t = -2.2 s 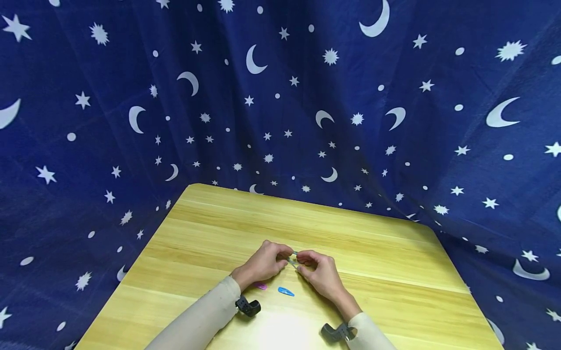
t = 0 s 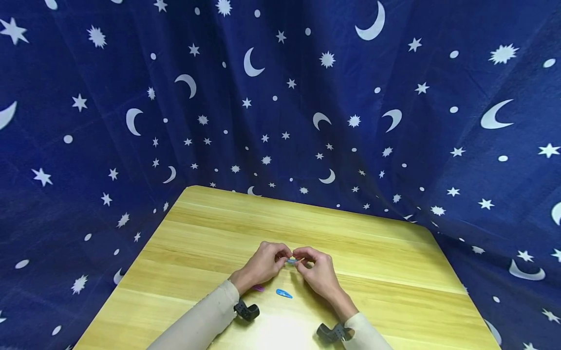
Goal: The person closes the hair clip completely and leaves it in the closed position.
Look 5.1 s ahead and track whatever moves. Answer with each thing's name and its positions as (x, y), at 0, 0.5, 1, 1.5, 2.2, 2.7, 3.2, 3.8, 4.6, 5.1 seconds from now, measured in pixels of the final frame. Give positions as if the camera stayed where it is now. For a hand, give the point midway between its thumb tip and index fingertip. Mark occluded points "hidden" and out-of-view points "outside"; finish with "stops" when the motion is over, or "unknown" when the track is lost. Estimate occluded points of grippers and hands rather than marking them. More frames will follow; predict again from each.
blue snap hair clip: (292, 262) (291, 260) (291, 261) (290, 261) (289, 262) (288, 258) (287, 265) (284, 272) stops
left hand: (295, 261) (295, 259) (295, 261) (294, 262) (293, 263) (293, 259) (293, 262) (291, 266) (289, 264) (282, 249)
right hand: (300, 262) (297, 261) (297, 262) (297, 263) (297, 264) (297, 260) (296, 266) (292, 277) (293, 272) (293, 257)

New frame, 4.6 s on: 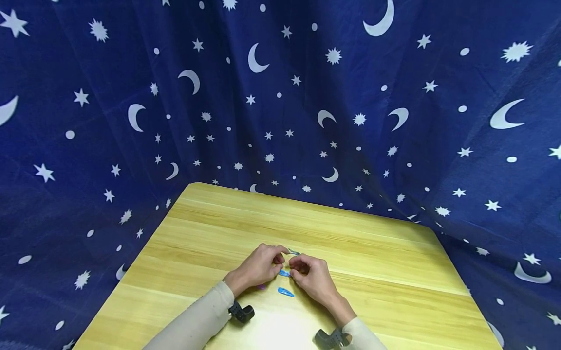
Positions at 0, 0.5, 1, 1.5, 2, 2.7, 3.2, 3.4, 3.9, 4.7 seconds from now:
left hand: (292, 263) (284, 248) (281, 243) (281, 246) (282, 249) (282, 243) (284, 244) (285, 244) (286, 245) (280, 250)
right hand: (296, 271) (296, 256) (287, 246) (284, 246) (283, 247) (287, 244) (289, 244) (289, 245) (288, 248) (287, 253)

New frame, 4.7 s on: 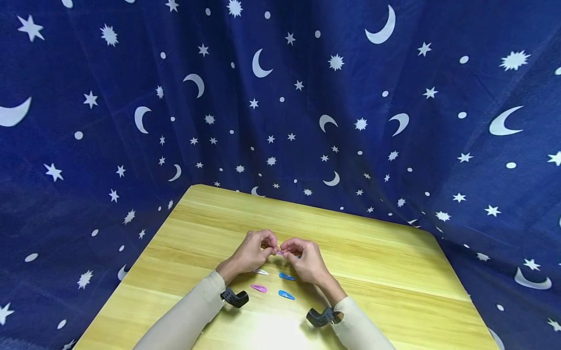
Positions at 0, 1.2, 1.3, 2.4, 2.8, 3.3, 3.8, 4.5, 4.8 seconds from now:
pink-purple snap hair clip: (279, 253) (274, 246) (273, 247) (262, 259) (262, 259) (262, 258) (265, 259) hidden hidden
left hand: (281, 252) (276, 248) (276, 248) (262, 260) (262, 260) (265, 255) (277, 244) (292, 247) (295, 250)
right hand: (288, 255) (283, 250) (282, 251) (269, 262) (270, 262) (273, 258) (288, 246) (303, 248) (304, 252)

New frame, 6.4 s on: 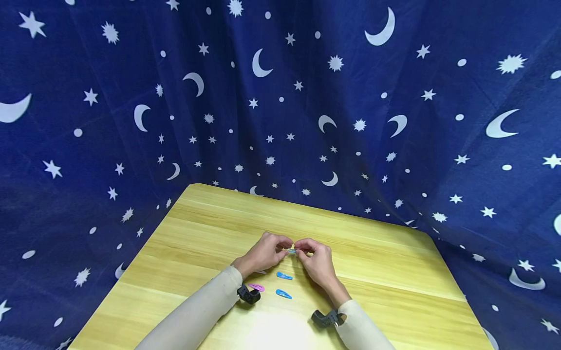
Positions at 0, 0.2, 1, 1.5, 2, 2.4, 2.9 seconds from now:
blue snap hair clip: (292, 252) (291, 252) (289, 251) (288, 250) (287, 252) (286, 257) (285, 264)
left hand: (297, 251) (296, 250) (293, 251) (292, 249) (291, 250) (291, 256) (289, 263)
right hand: (301, 251) (301, 251) (298, 253) (297, 251) (297, 252) (296, 258) (293, 265)

